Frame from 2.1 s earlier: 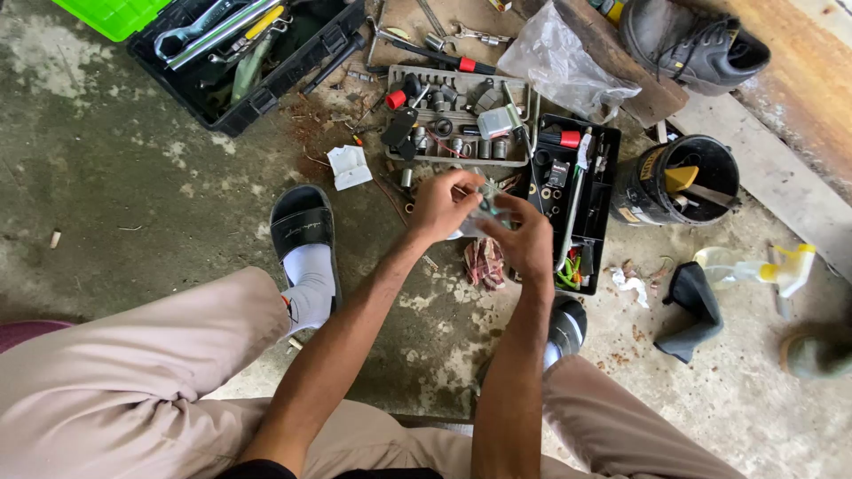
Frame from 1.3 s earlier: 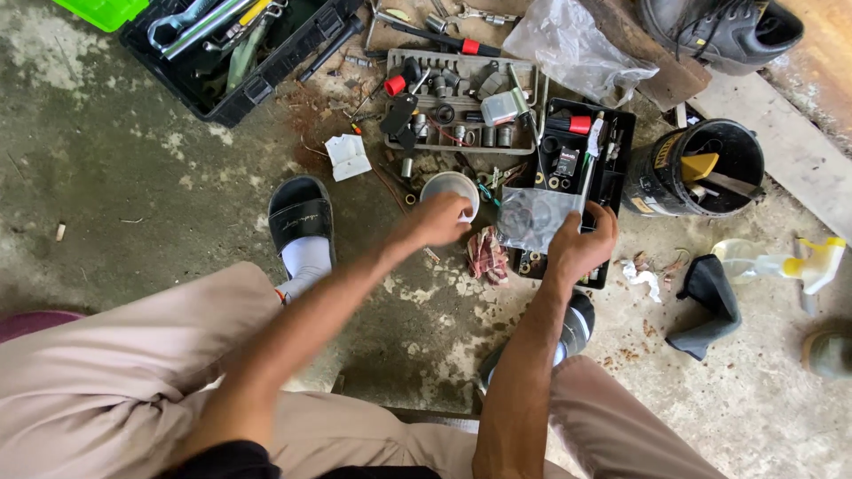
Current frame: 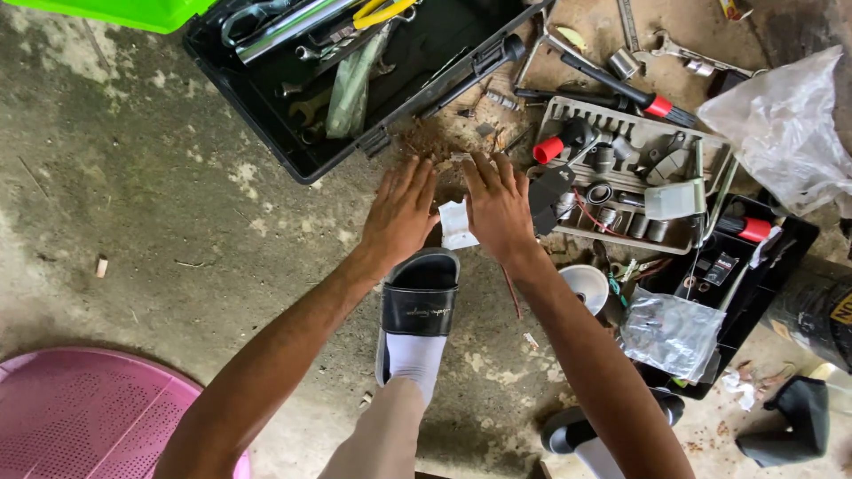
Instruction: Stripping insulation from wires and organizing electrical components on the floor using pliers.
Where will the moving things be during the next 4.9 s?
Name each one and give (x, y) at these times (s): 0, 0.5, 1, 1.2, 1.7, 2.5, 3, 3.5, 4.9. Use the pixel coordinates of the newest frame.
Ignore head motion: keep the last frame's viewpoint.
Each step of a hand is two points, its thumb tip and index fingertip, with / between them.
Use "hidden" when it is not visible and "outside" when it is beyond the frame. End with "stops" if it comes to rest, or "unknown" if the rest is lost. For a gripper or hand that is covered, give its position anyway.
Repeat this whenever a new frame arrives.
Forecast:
small white paper packet: (457, 225) (457, 225) (457, 225) (457, 225) (457, 225) (463, 225) (478, 202) (484, 124) (484, 124)
left hand: (440, 217)/(434, 175) (406, 195)/(411, 184) (401, 191)/(405, 181) (407, 204)/(411, 193) (445, 206)/(444, 200) (405, 190)/(408, 189) (411, 203)/(409, 202) (407, 205)/(409, 203) (451, 224)/(435, 217)
right hand: (471, 198)/(464, 162) (443, 181)/(439, 171) (439, 169)/(434, 164) (439, 169)/(434, 167) (470, 199)/(466, 190) (470, 253)/(465, 203) (479, 199)/(490, 191) (467, 186)/(455, 182) (449, 225)/(455, 214)

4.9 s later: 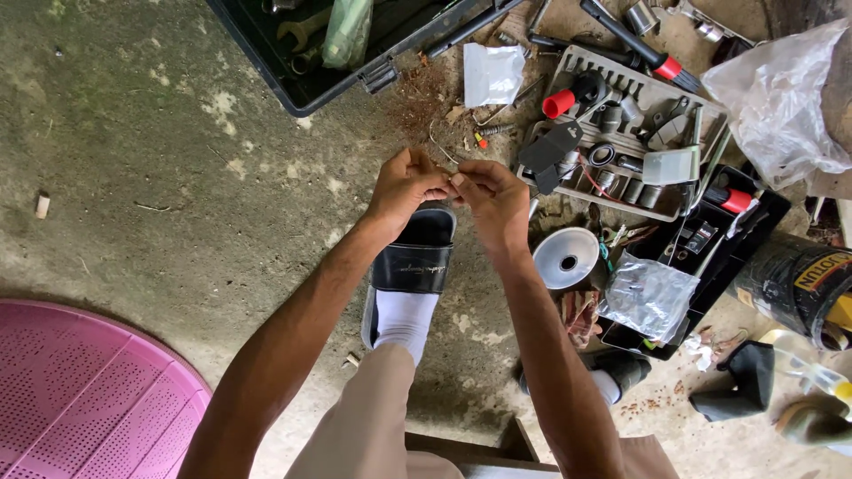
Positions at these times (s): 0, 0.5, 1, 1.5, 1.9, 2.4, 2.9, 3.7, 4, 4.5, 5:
left hand: (453, 178)/(437, 170) (429, 140)/(455, 159) (427, 148)/(438, 166) (422, 138)/(435, 153) (424, 137)/(438, 149) (415, 138)/(427, 152) stops
right hand: (454, 178)/(459, 167) (458, 174)/(454, 166) (488, 124)/(481, 117) (478, 127)/(479, 124) (443, 164)/(440, 157) (460, 168)/(466, 155) (459, 160)/(457, 158) (461, 159)/(456, 155) (452, 159)/(455, 158) (455, 160)/(457, 160) (458, 160)/(447, 157)

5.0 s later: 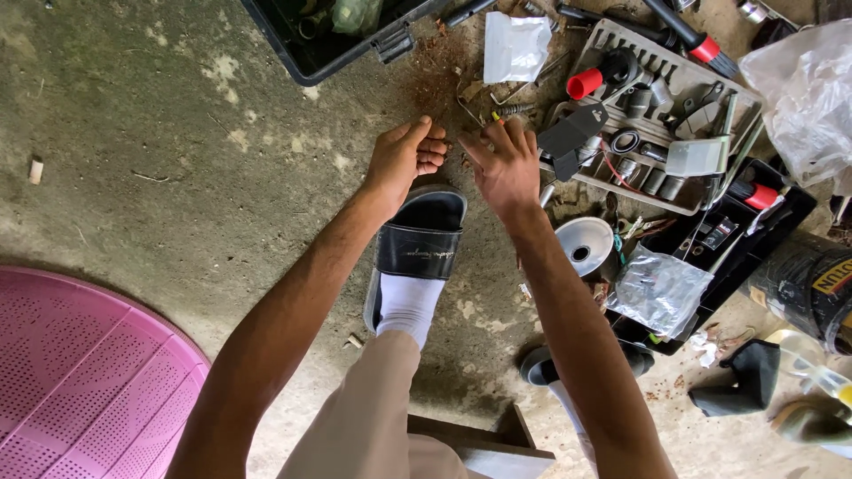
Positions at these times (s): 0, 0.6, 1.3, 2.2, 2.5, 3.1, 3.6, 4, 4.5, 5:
small white paper packet: (515, 48) (515, 48) (515, 48) (492, 78) (498, 76) (486, 107) (473, 135) (478, 141) (488, 136) (473, 145)
left hand: (427, 116)/(443, 133) (443, 126)/(453, 137) (447, 142)/(442, 152) (438, 142)/(437, 149) (447, 151)/(447, 150) (445, 126)/(437, 159) (450, 142)/(454, 146) (461, 159)/(460, 146) (473, 114)/(504, 120) (500, 152)/(508, 158)
right hand: (476, 141)/(464, 138) (475, 145)/(471, 143) (471, 141)/(473, 127) (490, 113)/(499, 88) (487, 120)/(487, 109) (500, 119)/(500, 115) (495, 142)/(493, 132) (505, 142)/(501, 130) (501, 160)/(496, 146) (523, 164)/(518, 159)

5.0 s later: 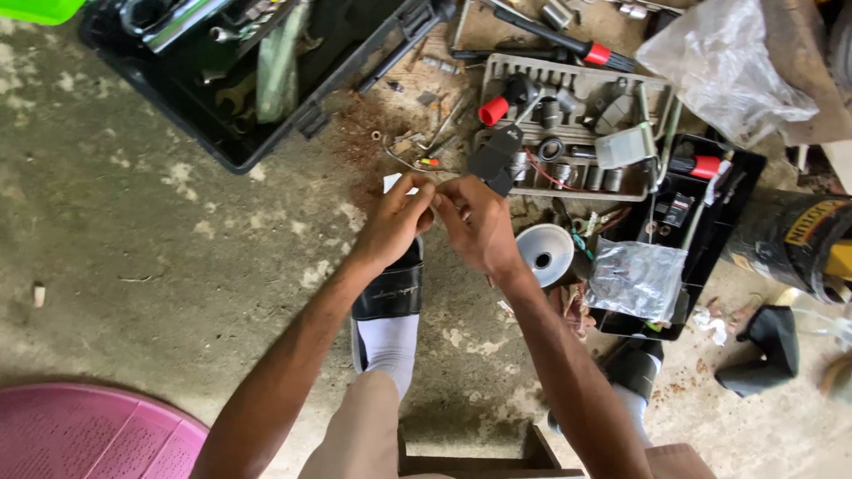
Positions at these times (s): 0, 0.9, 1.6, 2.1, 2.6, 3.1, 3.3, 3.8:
left hand: (428, 187)/(440, 191) (449, 204)/(448, 211) (440, 203)/(437, 211) (433, 193)/(439, 209) (466, 202)/(462, 215) (468, 214)/(463, 224) (464, 219)/(457, 231) (458, 205)/(457, 223)
right hand: (443, 194)/(439, 191) (465, 201)/(469, 199) (463, 200)/(463, 202) (463, 195)/(448, 185) (483, 195)/(468, 199) (469, 205)/(462, 212) (462, 211)/(458, 217) (472, 206)/(461, 201)

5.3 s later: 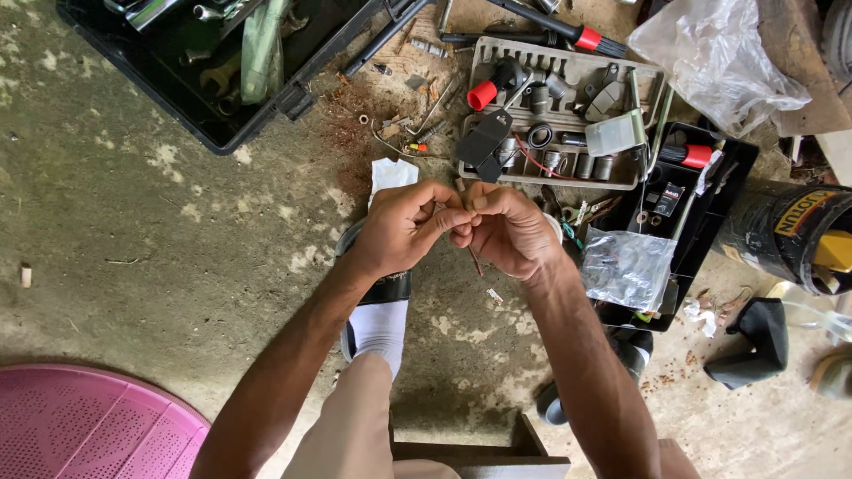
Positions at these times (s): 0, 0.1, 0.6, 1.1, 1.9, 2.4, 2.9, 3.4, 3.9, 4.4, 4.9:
yellow-handled pliers: outside outside outside outside outside (496, 172) (828, 376) outside outside outside outside
left hand: (468, 211)/(464, 209) (467, 209)/(463, 207) (459, 201)/(458, 208) (307, 134)/(297, 153) (293, 88)/(294, 112) (439, 120)/(438, 146) (661, 208)/(606, 233) outside outside (828, 426)/(735, 462) (745, 403)/(674, 452)
right hand: (476, 203)/(475, 212) (479, 201)/(477, 210) (472, 197)/(463, 195) (332, 34)/(323, 32) outside/(300, 12) (499, 180)/(475, 200) (771, 335)/(697, 315) outside/(816, 446) outside outside outside

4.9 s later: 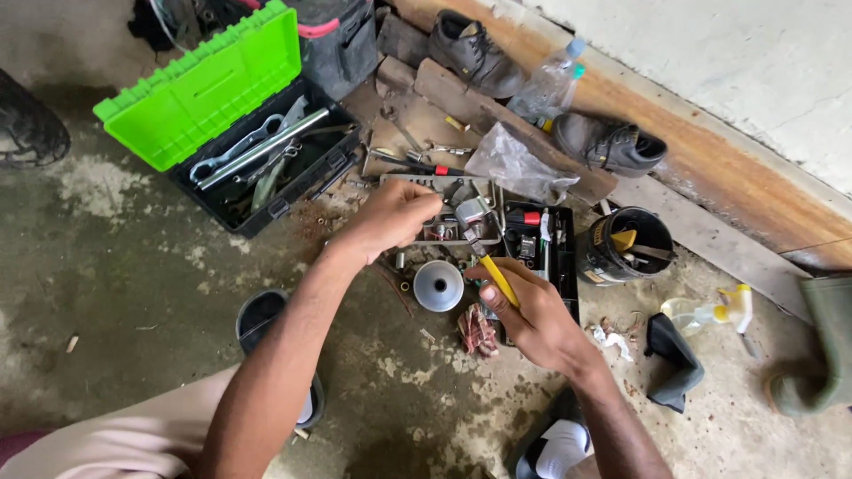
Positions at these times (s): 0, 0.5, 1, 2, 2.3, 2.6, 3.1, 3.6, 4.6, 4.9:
yellow-handled pliers: (490, 266) (481, 268) (471, 272) (469, 274) (475, 265) (485, 259) (480, 291) (485, 285) (487, 264) (490, 264)
short thin piece of wire: hidden (435, 220) (437, 225) (435, 227) (427, 212) (436, 212) (445, 226) (449, 221) (455, 233) (457, 234)
left hand: (444, 203)/(419, 227) (433, 209)/(415, 235) (439, 214)/(412, 237) (437, 216)/(406, 238) (427, 214)/(399, 231) (432, 207)/(424, 230) (438, 227)/(432, 243) (448, 224)/(434, 235) (446, 228)/(450, 245) (445, 228)/(449, 246)
right hand: (485, 286)/(465, 271) (474, 289)/(460, 276) (464, 289)/(452, 285) (465, 289)/(466, 299) (477, 290)/(467, 300) (480, 290)/(483, 291) (491, 298)/(478, 316) (472, 298)/(468, 303) (475, 269)/(493, 274) (478, 271)/(497, 277)

